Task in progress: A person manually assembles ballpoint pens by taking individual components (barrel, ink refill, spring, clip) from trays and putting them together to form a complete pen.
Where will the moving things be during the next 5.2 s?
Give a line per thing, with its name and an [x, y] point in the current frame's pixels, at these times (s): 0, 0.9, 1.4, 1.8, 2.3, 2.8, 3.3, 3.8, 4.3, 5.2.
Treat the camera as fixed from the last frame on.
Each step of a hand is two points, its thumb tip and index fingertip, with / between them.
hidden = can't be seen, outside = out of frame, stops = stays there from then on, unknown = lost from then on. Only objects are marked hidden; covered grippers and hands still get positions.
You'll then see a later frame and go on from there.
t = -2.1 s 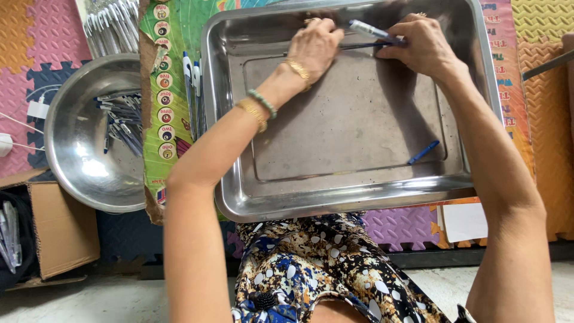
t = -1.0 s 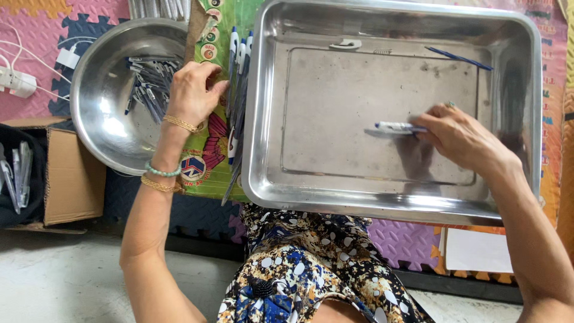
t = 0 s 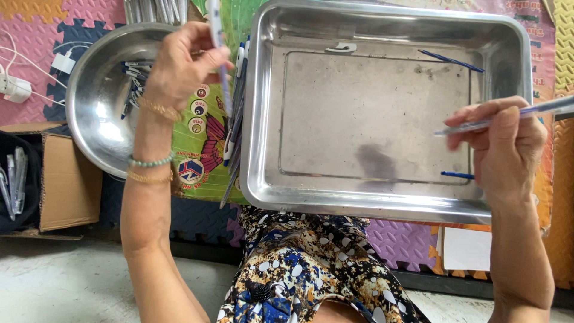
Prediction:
white and blue ballpoint pen: [511, 115] [448, 100] [398, 138] [450, 41] [515, 38] [539, 52] [488, 51] [412, 54] [428, 71] [482, 98]
clear pen with white clip: [219, 49] [347, 96] [345, 98] [347, 104] [319, 101] [314, 69] [319, 52] [319, 57] stops
blue pen plunger: hidden hidden hidden hidden [474, 54] [502, 59] [462, 64] stops
blue ink refill: hidden hidden hidden hidden [416, 77] [425, 77] [425, 77] [427, 65] [442, 75] [452, 77]
left hand: [226, 51]/[224, 42] [347, 112]/[357, 87] [352, 105]/[353, 84] [349, 116]/[364, 99] [313, 104]/[326, 98] [319, 82]/[317, 78] [334, 63]/[339, 46] [382, 46]/[378, 53] [366, 41]/[370, 50] [202, 105]/[188, 93]
right hand: [506, 108]/[475, 120] [368, 97]/[387, 92] [356, 107]/[364, 111] [406, 56]/[392, 36] [497, 23]/[484, 51] [522, 40]/[505, 60] [476, 62]/[476, 66] [403, 74]/[407, 61] [439, 82]/[449, 79] [474, 118]/[464, 125]

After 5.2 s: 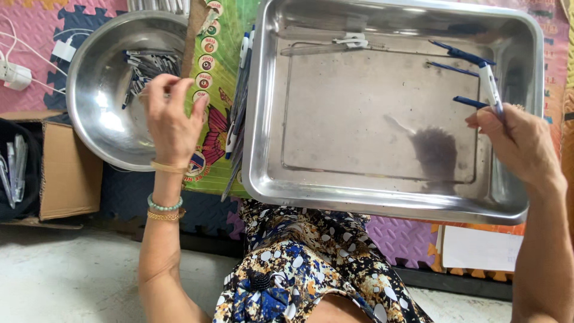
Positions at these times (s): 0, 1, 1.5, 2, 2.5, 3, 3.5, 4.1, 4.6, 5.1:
white and blue ballpoint pen: [492, 94] [470, 88] [450, 66] [513, 87] [502, 100] [466, 133] [459, 55] [529, 52] [480, 52] [441, 54]
clear pen with white clip: hidden [243, 79] [392, 106] [380, 102] [382, 105] [375, 107] [369, 119] [340, 110] [351, 99] [395, 49]
left hand: [205, 96]/[190, 83] [264, 78]/[258, 72] [367, 114]/[380, 71] [379, 113]/[393, 84] [383, 114]/[396, 87] [380, 114]/[387, 88] [371, 128]/[388, 112] [351, 114]/[365, 100] [359, 104]/[372, 97] [406, 54]/[398, 71]
right hand: [483, 115]/[472, 122] [434, 103]/[411, 108] [406, 88]/[395, 96] [418, 96]/[425, 86] [405, 99]/[425, 92] [385, 103]/[400, 110] [407, 82]/[397, 83] [506, 56]/[493, 69] [455, 88]/[448, 83] [426, 67]/[411, 75]

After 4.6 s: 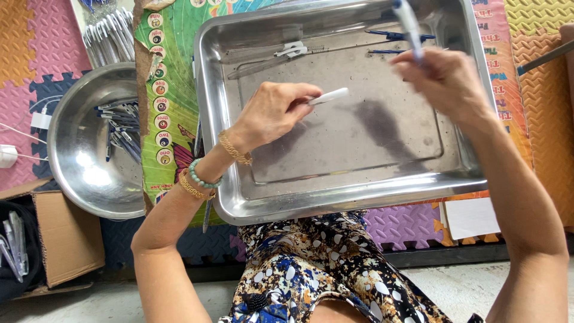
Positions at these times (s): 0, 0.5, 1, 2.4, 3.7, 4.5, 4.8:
white and blue ballpoint pen: [411, 31] [375, 42] [419, 25] [409, 47] [449, 59] [409, 82] [410, 93]
clear pen with white clip: [300, 105] [325, 51] [257, 59] [269, 83] stops
clear pen with white clip: hidden hidden hidden hidden [205, 85] [311, 110] [311, 109]
blue ink refill: hidden hidden [364, 46] [396, 58] [395, 63] stops
left hand: [311, 107]/[322, 98] [338, 51]/[336, 69] [266, 58]/[275, 46] [245, 104]/[232, 66] [218, 111]/[222, 105] [315, 121]/[321, 85] [318, 120]/[319, 84]
right hand: [398, 70]/[392, 66] [365, 57]/[355, 68] [394, 49]/[395, 50] [423, 64]/[418, 52] [393, 74]/[387, 95] [332, 96]/[345, 91] [330, 97]/[342, 95]

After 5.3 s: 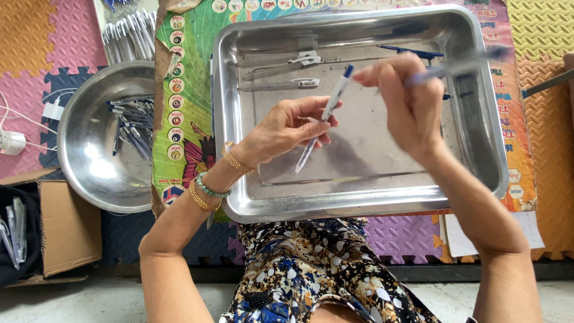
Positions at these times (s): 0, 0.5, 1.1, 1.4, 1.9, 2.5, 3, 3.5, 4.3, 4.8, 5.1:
white and blue ballpoint pen: [448, 67] [389, 26] outside [466, 6] [447, 76] [374, 75] [408, 61] [439, 60] [441, 63] [441, 65] [478, 68]
clear pen with white clip: [324, 118] [330, 131] [328, 140] [313, 131] [317, 125] [313, 69] [260, 76] [274, 79] [282, 82] stops
clear pen with white clip: hidden hidden hidden hidden hidden hidden hidden hidden hidden [210, 101] [174, 67]
blue pen plunger: hidden hidden [380, 75] [416, 68] [426, 108] stops
blue ink refill: hidden hidden hidden hidden hidden hidden [363, 80] [405, 76] [408, 90] stops
left hand: [331, 126]/[339, 99] [332, 141]/[354, 90] [332, 151]/[360, 94] [322, 129]/[342, 74] [325, 125]/[338, 85] [344, 87]/[336, 85] [257, 68]/[250, 81] [280, 84]/[281, 76] [212, 140]/[204, 128] [193, 113]/[197, 104] [181, 91]/[173, 73]
right hand: [376, 69]/[365, 74] [365, 57]/[367, 81] [406, 32]/[391, 57] [434, 42]/[435, 58] [442, 95]/[452, 95] [358, 82]/[345, 96] [388, 77]/[386, 85] [433, 70]/[452, 90] [439, 77]/[444, 69] [434, 76]/[432, 69] [463, 58]/[440, 81]

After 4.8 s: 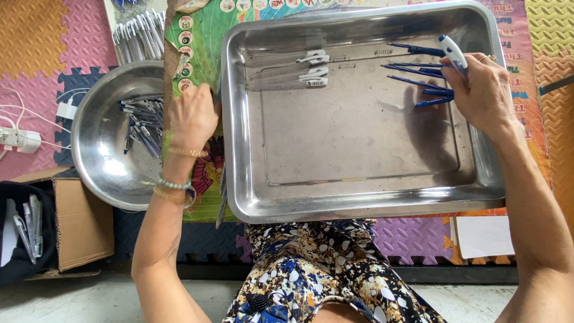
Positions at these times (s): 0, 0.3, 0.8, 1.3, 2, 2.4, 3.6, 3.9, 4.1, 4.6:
white and blue ballpoint pen: [455, 57] [494, 60] [428, 76] [420, 75] [416, 66] [413, 68] [361, 49] outside [437, 101] [395, 46]
clear pen with white clip: [218, 97] [181, 62] [293, 92] [315, 97] [317, 94] [315, 96] [325, 130] [316, 143] [311, 128] [318, 68]
blue pen plunger: hidden hidden hidden hidden hidden hidden hidden [445, 43] [443, 79] [441, 145]
left hand: [201, 109]/[205, 101] [189, 87]/[181, 69] [300, 109]/[306, 69] [325, 112]/[325, 87] [325, 104]/[330, 92] [327, 107]/[326, 89] [316, 142]/[331, 97] [317, 149]/[339, 96] [320, 132]/[339, 83] [342, 66]/[334, 78]
right hand: [447, 69]/[445, 62] [478, 49]/[453, 74] [346, 91]/[357, 80] [343, 84]/[357, 78] [344, 73]/[357, 70] [340, 76]/[354, 74] [351, 80]/[346, 86] [477, 17]/[465, 37] [442, 123]/[457, 133] [384, 76]/[362, 81]

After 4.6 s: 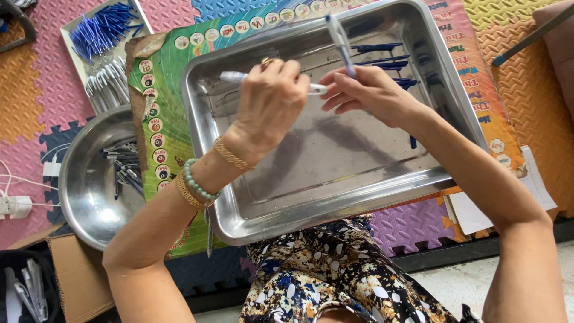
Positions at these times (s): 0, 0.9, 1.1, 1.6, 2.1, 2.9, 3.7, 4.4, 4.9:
white and blue ballpoint pen: [342, 49] [379, 33] [372, 38] [398, 39] [414, 36] [416, 44] [432, 26] [436, 32] [401, 57]
clear pen with white clip: [274, 83] [244, 81] [252, 82] [245, 87] [245, 87] [245, 87] [245, 87] hidden hidden
clear pen with white clip: hidden hidden hidden hidden hidden hidden [181, 156] [233, 110] [303, 94]
blue ink refill: hidden [337, 64] [333, 71] [362, 70] [371, 78] [371, 78] [371, 78] [371, 78] hidden
left hand: [298, 77]/[293, 89] [240, 69]/[228, 85] [250, 85]/[250, 86] [312, 90]/[307, 91] [278, 78]/[269, 47] [215, 173]/[197, 152] [186, 152]/[191, 148] [243, 125]/[244, 89] [302, 107]/[310, 80]
right hand: [337, 79]/[321, 87] [366, 61]/[364, 63] [364, 65]/[363, 70] [389, 58]/[389, 59] [406, 53]/[400, 48] [401, 61]/[397, 63] [434, 44]/[441, 24] [408, 28]/[388, 61] [326, 78]/[340, 69]

